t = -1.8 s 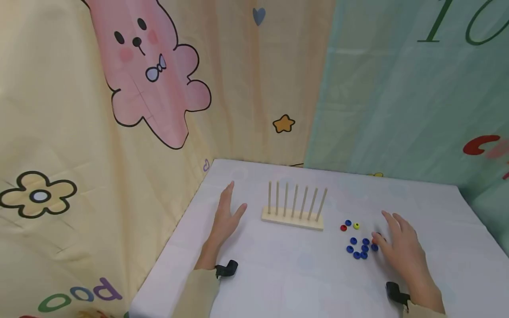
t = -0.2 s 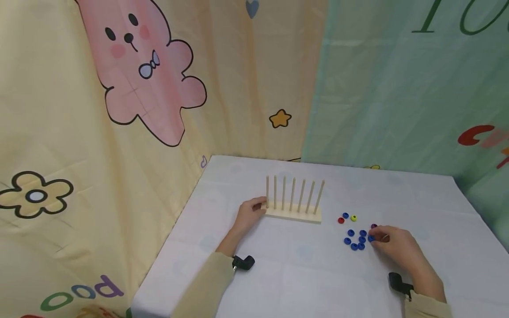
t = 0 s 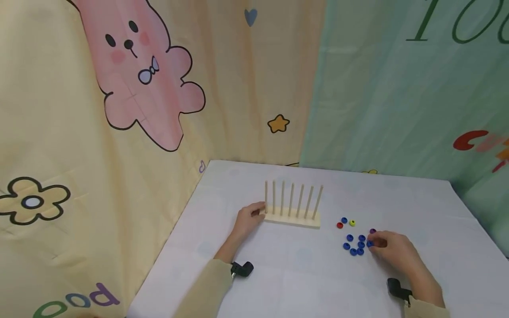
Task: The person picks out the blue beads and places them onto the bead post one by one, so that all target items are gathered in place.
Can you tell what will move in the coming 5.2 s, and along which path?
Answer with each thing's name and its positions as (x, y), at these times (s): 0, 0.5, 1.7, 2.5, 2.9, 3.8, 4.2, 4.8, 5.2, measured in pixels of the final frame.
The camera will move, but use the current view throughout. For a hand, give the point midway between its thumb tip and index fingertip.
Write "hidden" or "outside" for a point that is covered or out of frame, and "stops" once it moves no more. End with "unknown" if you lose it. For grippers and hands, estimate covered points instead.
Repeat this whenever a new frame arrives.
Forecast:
blue bead: (370, 244) (375, 240) (361, 208) (346, 195) (340, 191) (325, 186) (323, 186) stops
right hand: (370, 247) (373, 244) (360, 211) (344, 198) (338, 193) (322, 187) (320, 187) stops

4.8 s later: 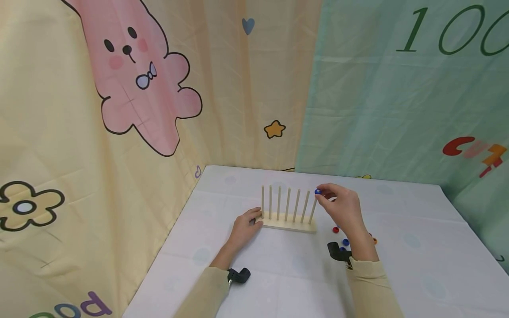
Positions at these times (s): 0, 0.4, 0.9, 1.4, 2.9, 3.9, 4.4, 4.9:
blue bead: (318, 192) (318, 193) (317, 196) (316, 200) (314, 205) (313, 212) (313, 217) (312, 220)
right hand: (316, 193) (315, 195) (315, 197) (314, 201) (312, 208) (311, 214) (310, 218) (309, 222)

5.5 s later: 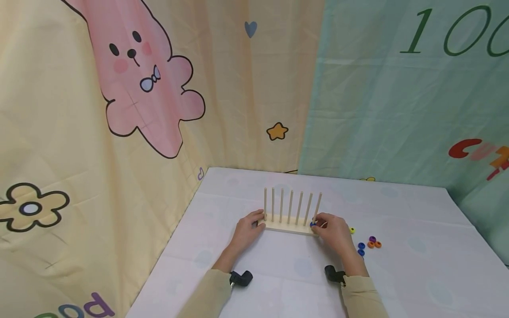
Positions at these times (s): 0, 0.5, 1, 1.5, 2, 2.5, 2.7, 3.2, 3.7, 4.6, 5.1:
blue bead: hidden hidden hidden (344, 228) (344, 228) (344, 228) (344, 228) (343, 228) (345, 224) (344, 219) (343, 215)
right hand: (312, 226) (316, 223) (325, 225) (333, 228) (340, 231) (343, 229) (344, 230) (343, 231) (343, 227) (342, 221) (341, 217)

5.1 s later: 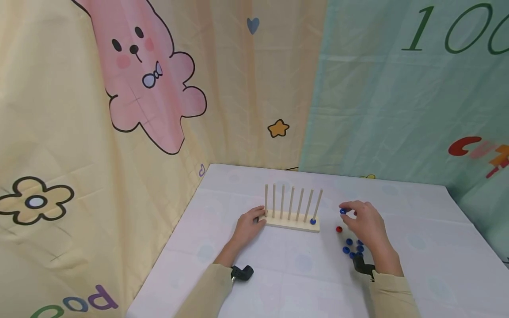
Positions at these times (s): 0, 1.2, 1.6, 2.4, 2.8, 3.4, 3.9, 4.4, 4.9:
blue bead: (343, 211) (335, 200) (332, 195) (325, 190) stops
right hand: (341, 213) (332, 202) (328, 196) (323, 191) (320, 190) stops

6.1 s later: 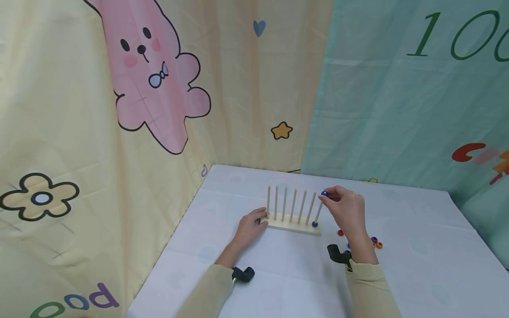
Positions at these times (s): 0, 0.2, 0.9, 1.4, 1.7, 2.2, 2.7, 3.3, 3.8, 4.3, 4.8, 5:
blue bead: (325, 193) (325, 193) (323, 199) (321, 202) (321, 204) (320, 207) (319, 211) (318, 217) (318, 221) (318, 222) (320, 225) (321, 226)
right hand: (321, 196) (321, 196) (319, 200) (319, 204) (318, 206) (318, 210) (317, 215) (316, 220) (316, 224) (316, 226) (317, 229) (318, 230)

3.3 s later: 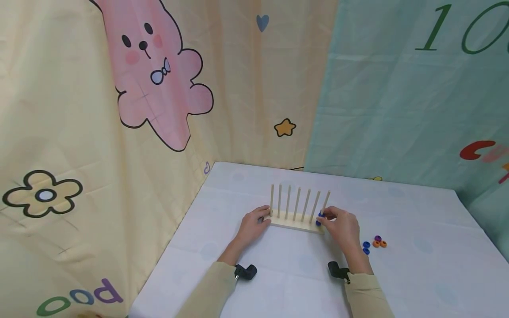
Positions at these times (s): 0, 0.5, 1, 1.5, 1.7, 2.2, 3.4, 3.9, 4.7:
blue bead: (321, 215) (321, 219) (321, 220) (323, 223) stops
right hand: (319, 218) (319, 222) (319, 224) (320, 227) (321, 229) (324, 227) (366, 240) (368, 245) (367, 247)

